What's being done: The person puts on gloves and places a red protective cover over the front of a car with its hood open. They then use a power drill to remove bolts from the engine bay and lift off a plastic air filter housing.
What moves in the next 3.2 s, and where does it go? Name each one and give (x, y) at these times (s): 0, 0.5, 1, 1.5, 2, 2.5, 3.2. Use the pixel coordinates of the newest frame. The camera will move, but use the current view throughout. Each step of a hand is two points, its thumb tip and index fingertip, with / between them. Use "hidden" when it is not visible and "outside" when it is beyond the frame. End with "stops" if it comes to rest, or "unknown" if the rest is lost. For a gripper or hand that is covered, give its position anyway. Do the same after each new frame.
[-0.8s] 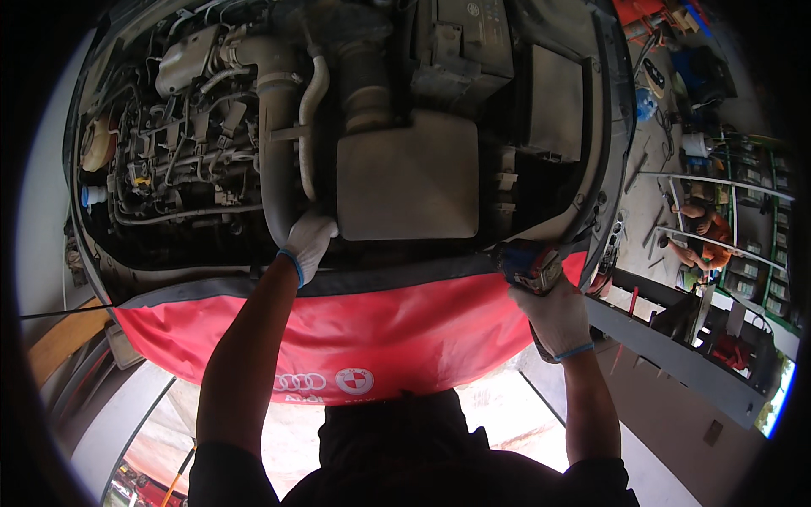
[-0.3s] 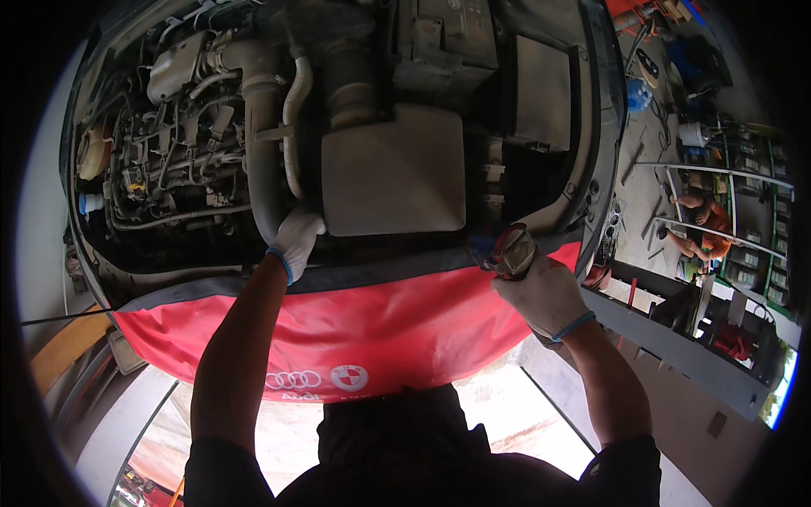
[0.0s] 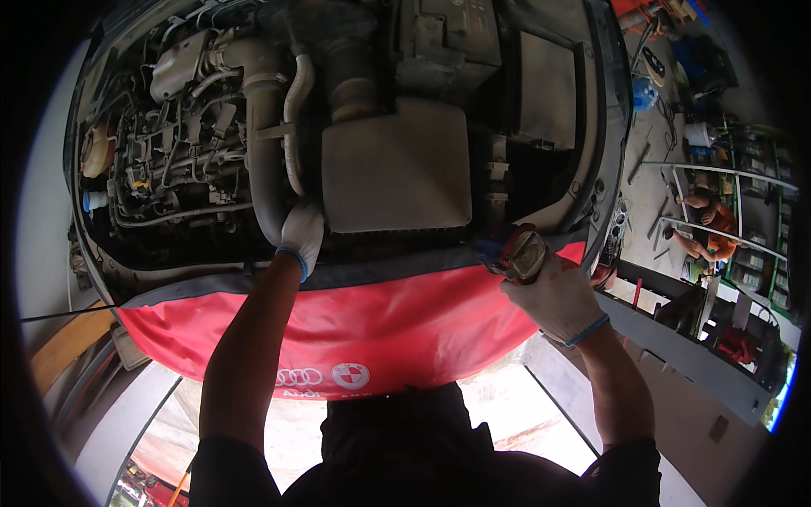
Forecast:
blue cordless power drill: (517, 253) (571, 303) (403, 356) stops
black plastic air filter housing cover: (397, 170) (397, 170) (397, 170) (394, 169) (400, 145) (409, 120) (395, 143)
left hand: (317, 209)/(323, 209) (305, 201)/(319, 202) (309, 201)/(317, 204) (318, 199)/(322, 203) (308, 203)/(316, 183) (314, 209)/(307, 161) (329, 203)/(314, 159)
right hand: (522, 281)/(520, 270) (552, 337)/(544, 306) (429, 354)/(445, 328) (461, 172)/(457, 190) (515, 158)/(500, 171) (454, 188)/(467, 181) (380, 200)/(407, 178)

